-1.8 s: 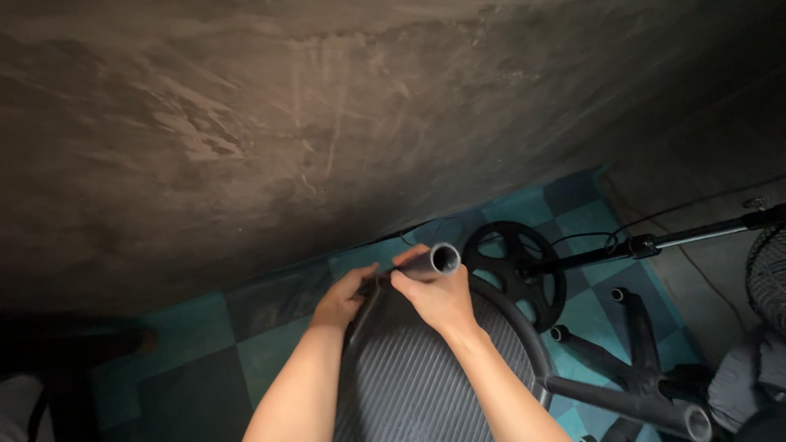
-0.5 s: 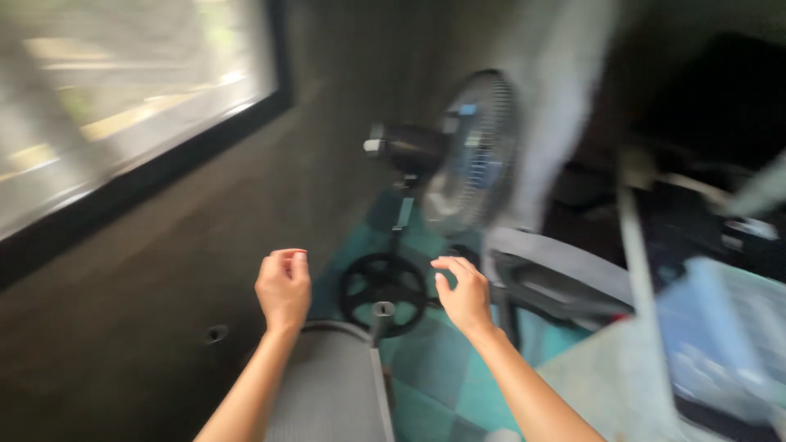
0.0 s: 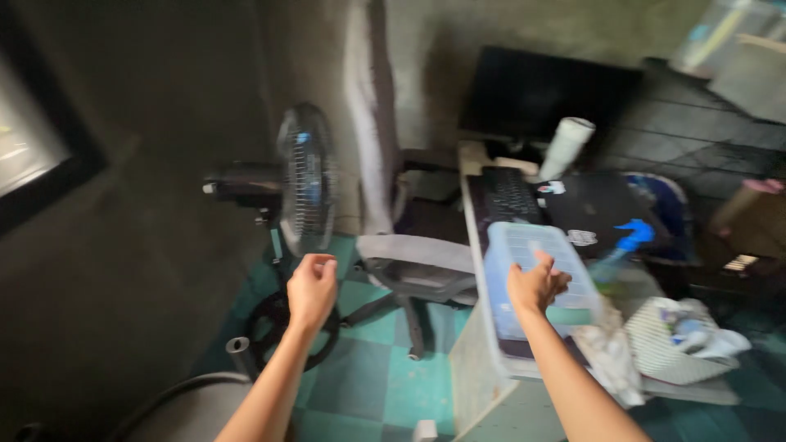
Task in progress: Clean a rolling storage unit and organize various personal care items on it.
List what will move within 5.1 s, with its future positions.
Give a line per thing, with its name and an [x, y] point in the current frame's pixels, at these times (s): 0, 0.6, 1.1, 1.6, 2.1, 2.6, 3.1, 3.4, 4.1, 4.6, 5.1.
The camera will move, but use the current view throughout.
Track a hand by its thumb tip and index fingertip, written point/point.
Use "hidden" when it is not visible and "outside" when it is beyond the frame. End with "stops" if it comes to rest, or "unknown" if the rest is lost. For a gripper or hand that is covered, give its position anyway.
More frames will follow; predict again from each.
clear plastic storage box with green latches: [538, 276] [511, 260] [446, 227] [207, 345] [167, 401] [166, 397] [173, 400] stops
white perforated toiletry basket: [682, 340] [682, 340] [682, 340] [682, 340] [682, 340] [682, 340] [682, 340] [682, 340] [682, 340] [622, 300] [615, 301]
left hand: [333, 261]/[328, 258] [484, 276]/[468, 271] [428, 253]/[417, 260] [181, 373]/[183, 371] [161, 433]/[167, 440] [167, 429]/[172, 439] [237, 330]/[233, 328] [357, 304]/[351, 296] [587, 334]/[581, 336] [584, 315]/[572, 320] [586, 320]/[583, 321]
right hand: [514, 264]/[539, 247] [535, 286]/[534, 291] [498, 243]/[489, 232] [277, 300]/[277, 278] [206, 388]/[200, 366] [213, 379]/[206, 363] [313, 329]/[309, 317] [458, 307]/[453, 298] outside/[781, 376] outside [763, 356]/[756, 344]

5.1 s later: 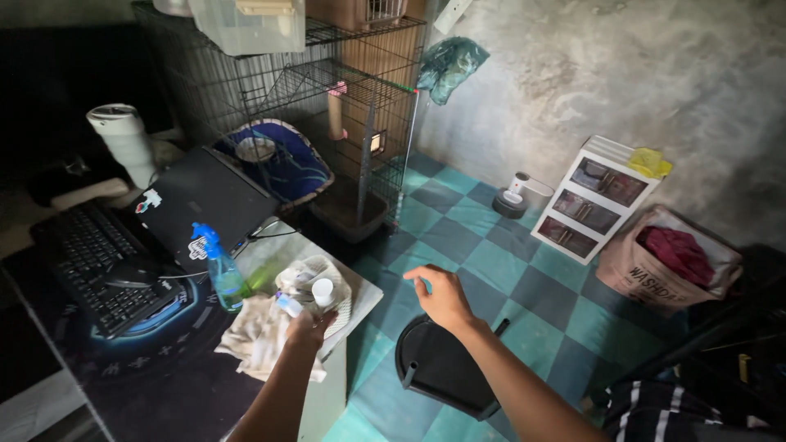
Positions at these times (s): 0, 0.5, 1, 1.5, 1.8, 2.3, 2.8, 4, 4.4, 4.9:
white perforated toiletry basket: [314, 295] [336, 272] [377, 277] [381, 300] [369, 325] [305, 400] outside outside outside outside
left hand: [318, 308]/[319, 308] [320, 292]/[324, 288] [351, 289]/[348, 291] [328, 306]/[328, 300] [338, 303]/[338, 308] [236, 399]/[252, 398] outside outside outside outside
right hand: [417, 280]/[408, 273] [377, 267]/[389, 251] [400, 285]/[390, 261] [412, 302]/[391, 275] [402, 319]/[380, 292] [348, 366]/[313, 349] outside outside outside outside

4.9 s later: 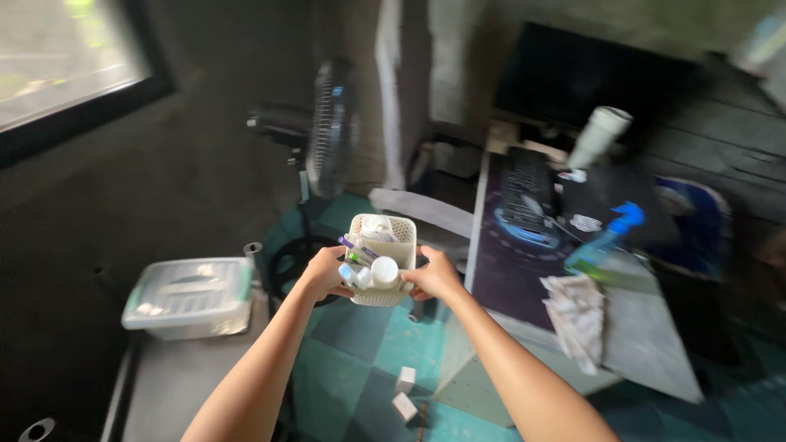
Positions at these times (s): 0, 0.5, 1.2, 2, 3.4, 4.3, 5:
white perforated toiletry basket: [379, 259] [183, 322] [153, 381] [150, 374] stops
small white carton: [407, 379] [407, 379] [407, 379] [407, 379] [407, 379] [412, 379] [370, 329]
small white carton: [404, 406] [404, 406] [404, 406] [404, 406] [404, 406] [406, 405] [345, 319]
left hand: [353, 269]/[359, 249] [188, 346]/[184, 327] [142, 419]/[141, 394] [148, 385]/[108, 396] [393, 375]/[382, 362] [409, 426]/[396, 396] [346, 337]/[327, 305]
right hand: [404, 277]/[409, 253] [239, 330]/[248, 310] [254, 317]/[259, 313] [265, 317]/[279, 312] [414, 373]/[411, 363] [419, 388]/[418, 369] [377, 338]/[374, 317]

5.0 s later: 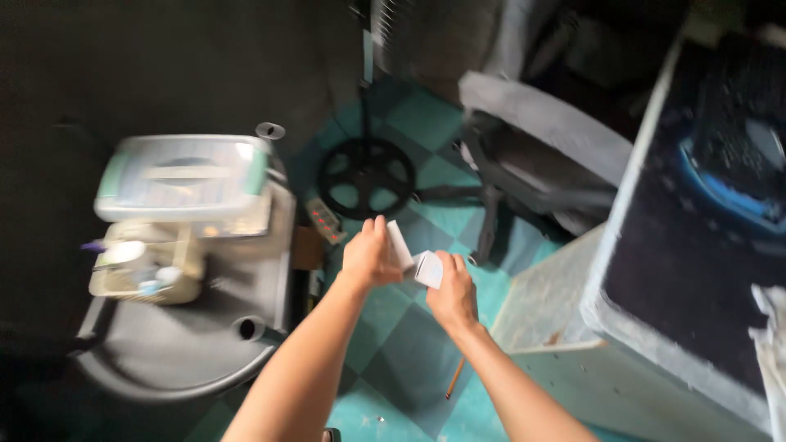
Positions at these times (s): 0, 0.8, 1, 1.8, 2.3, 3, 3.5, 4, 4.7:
small white carton: [429, 269] [258, 232] [251, 230] [246, 230] [238, 232] hidden hidden hidden hidden
small white carton: [398, 247] [229, 242] [233, 247] [226, 243] [212, 254] hidden hidden hidden hidden
left hand: [394, 271]/[378, 222] [222, 263]/[232, 222] [228, 271]/[236, 228] [220, 253]/[225, 214] [231, 205]/[239, 194] [393, 125]/[385, 128] [697, 268]/[687, 263] outside outside
right hand: [435, 282]/[438, 253] [281, 237]/[267, 209] [269, 237]/[256, 213] [256, 246]/[249, 210] [267, 227]/[270, 204] [631, 240]/[642, 228] outside outside outside

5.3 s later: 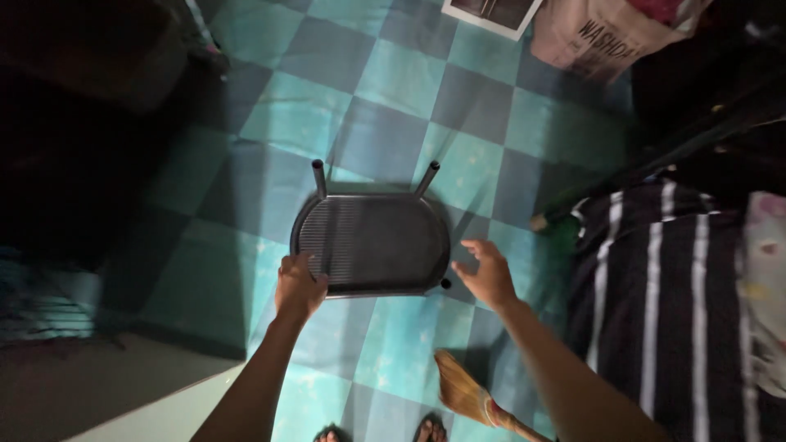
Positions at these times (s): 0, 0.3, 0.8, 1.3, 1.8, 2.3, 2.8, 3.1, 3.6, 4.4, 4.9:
black plastic shelf tier with four posts: [371, 243] [371, 243] [382, 239] [411, 255] [426, 159] outside outside outside hidden hidden hidden
left hand: [324, 278]/[309, 255] [331, 297]/[305, 273] [333, 283]/[313, 282] [345, 269]/[323, 259] [333, 208]/[307, 205] outside/[204, 37] outside outside unknown
right hand: [454, 265]/[464, 241] [444, 282]/[473, 254] [452, 271]/[460, 271] [492, 214]/[503, 211] [601, 73]/[617, 73] outside outside outside unknown

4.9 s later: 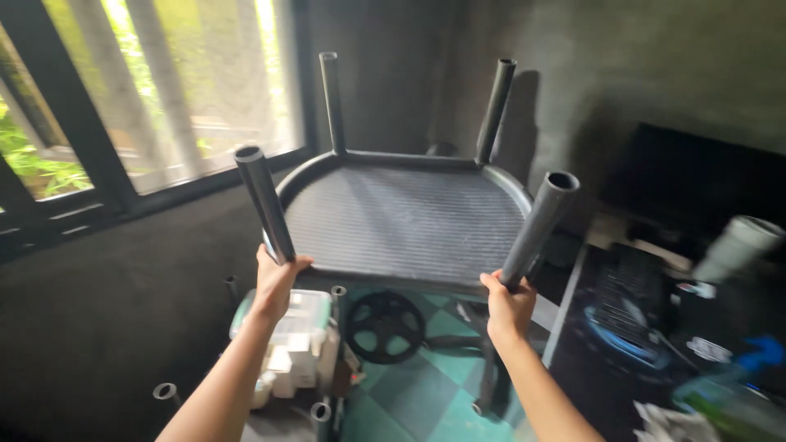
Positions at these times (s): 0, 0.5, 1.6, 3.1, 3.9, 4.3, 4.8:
black plastic shelf tier with four posts: [403, 225] [343, 257] [289, 299] [275, 362] [278, 366] stops
left hand: [307, 259]/[285, 242] [252, 292]/[263, 293] [170, 347]/[194, 337] [170, 394]/[186, 397] [168, 404]/[179, 408] [168, 414]/[189, 414] [168, 412]/[179, 407]
right hand: [485, 274]/[494, 278] [436, 264]/[443, 258] [351, 342]/[367, 343] [335, 408]/[338, 386] [335, 409]/[340, 391] [336, 406]/[340, 387] [331, 411]/[334, 390]

